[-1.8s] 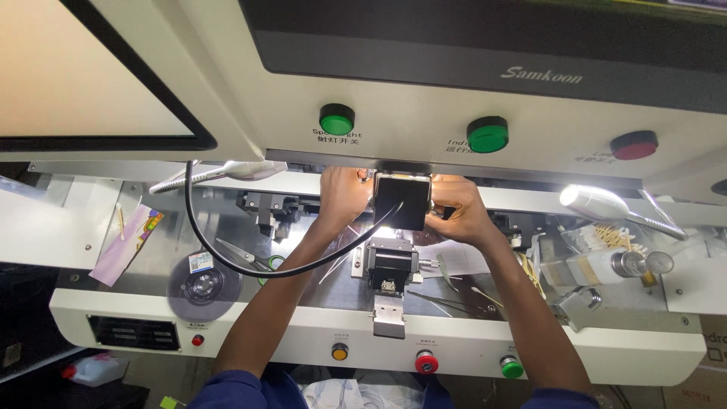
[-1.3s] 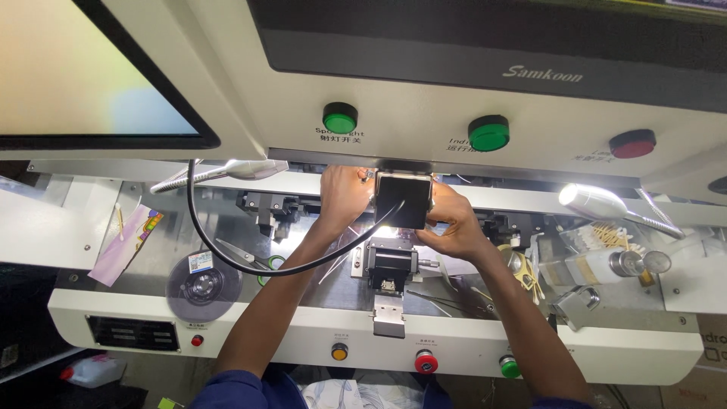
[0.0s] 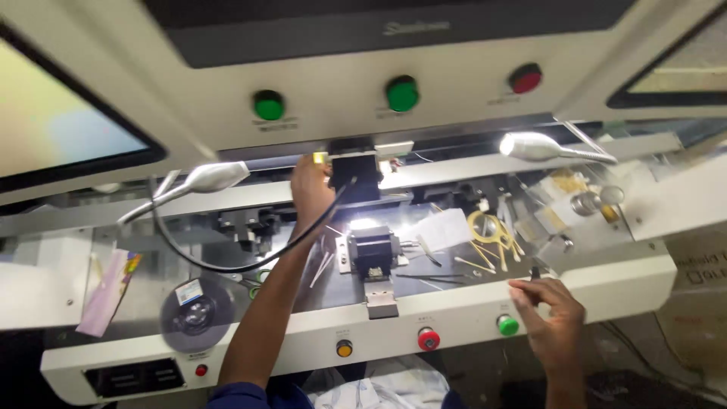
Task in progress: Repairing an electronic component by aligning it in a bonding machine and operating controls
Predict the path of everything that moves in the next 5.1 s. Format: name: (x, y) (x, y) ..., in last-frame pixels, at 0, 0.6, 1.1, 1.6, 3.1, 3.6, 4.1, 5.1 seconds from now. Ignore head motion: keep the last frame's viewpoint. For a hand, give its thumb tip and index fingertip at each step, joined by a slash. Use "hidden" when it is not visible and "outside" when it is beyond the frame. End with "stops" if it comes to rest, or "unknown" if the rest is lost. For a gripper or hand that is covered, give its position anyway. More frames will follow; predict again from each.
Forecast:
left hand: (328, 168)/(327, 166) (338, 160)/(329, 164) (338, 160)/(328, 168) (337, 158)/(327, 169) (335, 162)/(328, 162) (339, 167)/(328, 169) (323, 179)/(326, 180) (331, 160)/(325, 167)
right hand: (510, 290)/(510, 285) (371, 162)/(381, 173) (363, 162)/(375, 168) (364, 163)/(377, 168) unknown

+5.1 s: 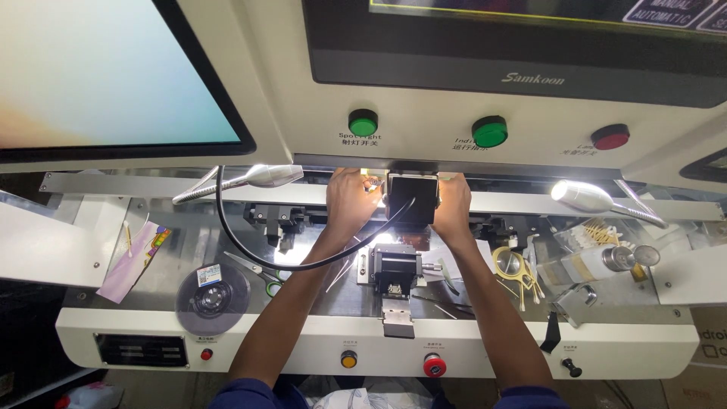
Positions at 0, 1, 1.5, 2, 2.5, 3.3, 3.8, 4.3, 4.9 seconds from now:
left hand: (374, 186)/(367, 192) (362, 199)/(373, 193) stops
right hand: (429, 196)/(430, 200) (434, 203)/(452, 211) (478, 176)/(487, 177) (475, 183)/(488, 174) (476, 182)/(488, 172) (444, 200)/(449, 191) (419, 201)/(444, 205) (417, 204)/(442, 206) (424, 201)/(445, 209)

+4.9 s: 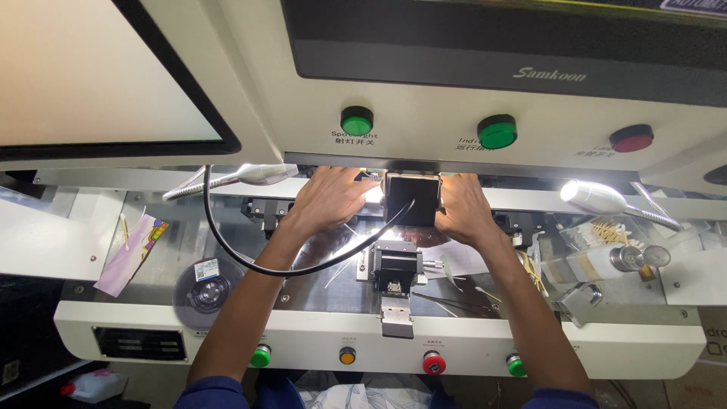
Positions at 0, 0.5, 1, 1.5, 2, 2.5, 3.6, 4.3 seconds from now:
left hand: (362, 198)/(372, 188) (360, 197)/(372, 187) (362, 197)/(375, 184) (343, 279)/(343, 275) (347, 357)/(340, 356) (348, 359)/(341, 354) stops
right hand: (427, 198)/(449, 206) (431, 197)/(450, 207) (434, 202)/(448, 210) (488, 185)/(485, 189) (482, 179)/(481, 183) (481, 173)/(482, 176) (479, 163)/(484, 164) (480, 162)/(486, 168)

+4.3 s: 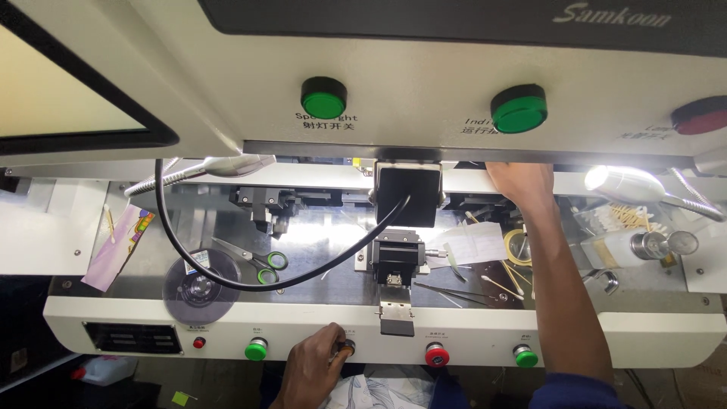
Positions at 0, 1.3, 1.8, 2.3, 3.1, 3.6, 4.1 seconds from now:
left hand: (348, 351)/(340, 345) (350, 352)/(344, 343) (350, 352)/(344, 342) (350, 350)/(344, 343) (338, 330)/(335, 324) (315, 154)/(307, 124) (314, 157)/(307, 128)
right hand: (490, 142)/(496, 148) (483, 141)/(511, 162) (482, 141)/(497, 155) (481, 141)/(489, 149) (485, 141)/(504, 157) (496, 137)/(500, 131) (495, 142)/(499, 132)

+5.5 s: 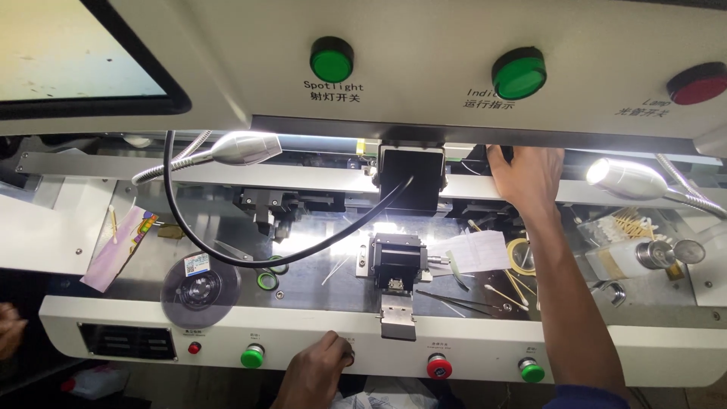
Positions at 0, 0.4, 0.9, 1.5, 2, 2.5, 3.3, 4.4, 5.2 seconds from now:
left hand: (347, 361)/(346, 360) (344, 358)/(345, 358) (345, 359)/(345, 357) (344, 359)/(344, 358) (345, 359)/(345, 358) (344, 359)/(344, 358) (346, 359)/(345, 359) (316, 151)/(305, 129) (321, 146)/(307, 132)
right hand: (493, 144)/(500, 132) (493, 144)/(498, 132) (492, 142)/(500, 127) (490, 144)/(507, 125) (489, 142)/(501, 127) (490, 142)/(500, 126) (493, 143)/(500, 131) (494, 144)/(500, 148) (488, 143)/(508, 157)

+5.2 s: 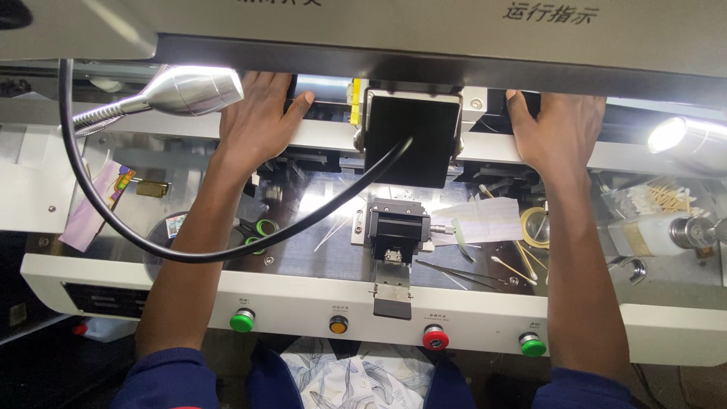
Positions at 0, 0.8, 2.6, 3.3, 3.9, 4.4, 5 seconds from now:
green-handled scissors: (247, 228) (247, 228) (247, 228) (266, 232) (307, 315) (311, 318) (313, 319)
translucent tape reel with label: (178, 247) (178, 247) (178, 247) (205, 285) stops
left hand: (308, 93)/(294, 75) (312, 93)/(297, 52) (194, 321)/(180, 292) (225, 323)/(185, 313) (180, 323)/(198, 345) (192, 325)/(209, 345) (190, 326)/(206, 346)
right hand: (513, 93)/(536, 111) (515, 94)/(541, 74) (450, 360)/(445, 335) (259, 265)/(256, 245) (302, 345)/(295, 317) (305, 347)/(299, 317) (306, 349)/(301, 318)

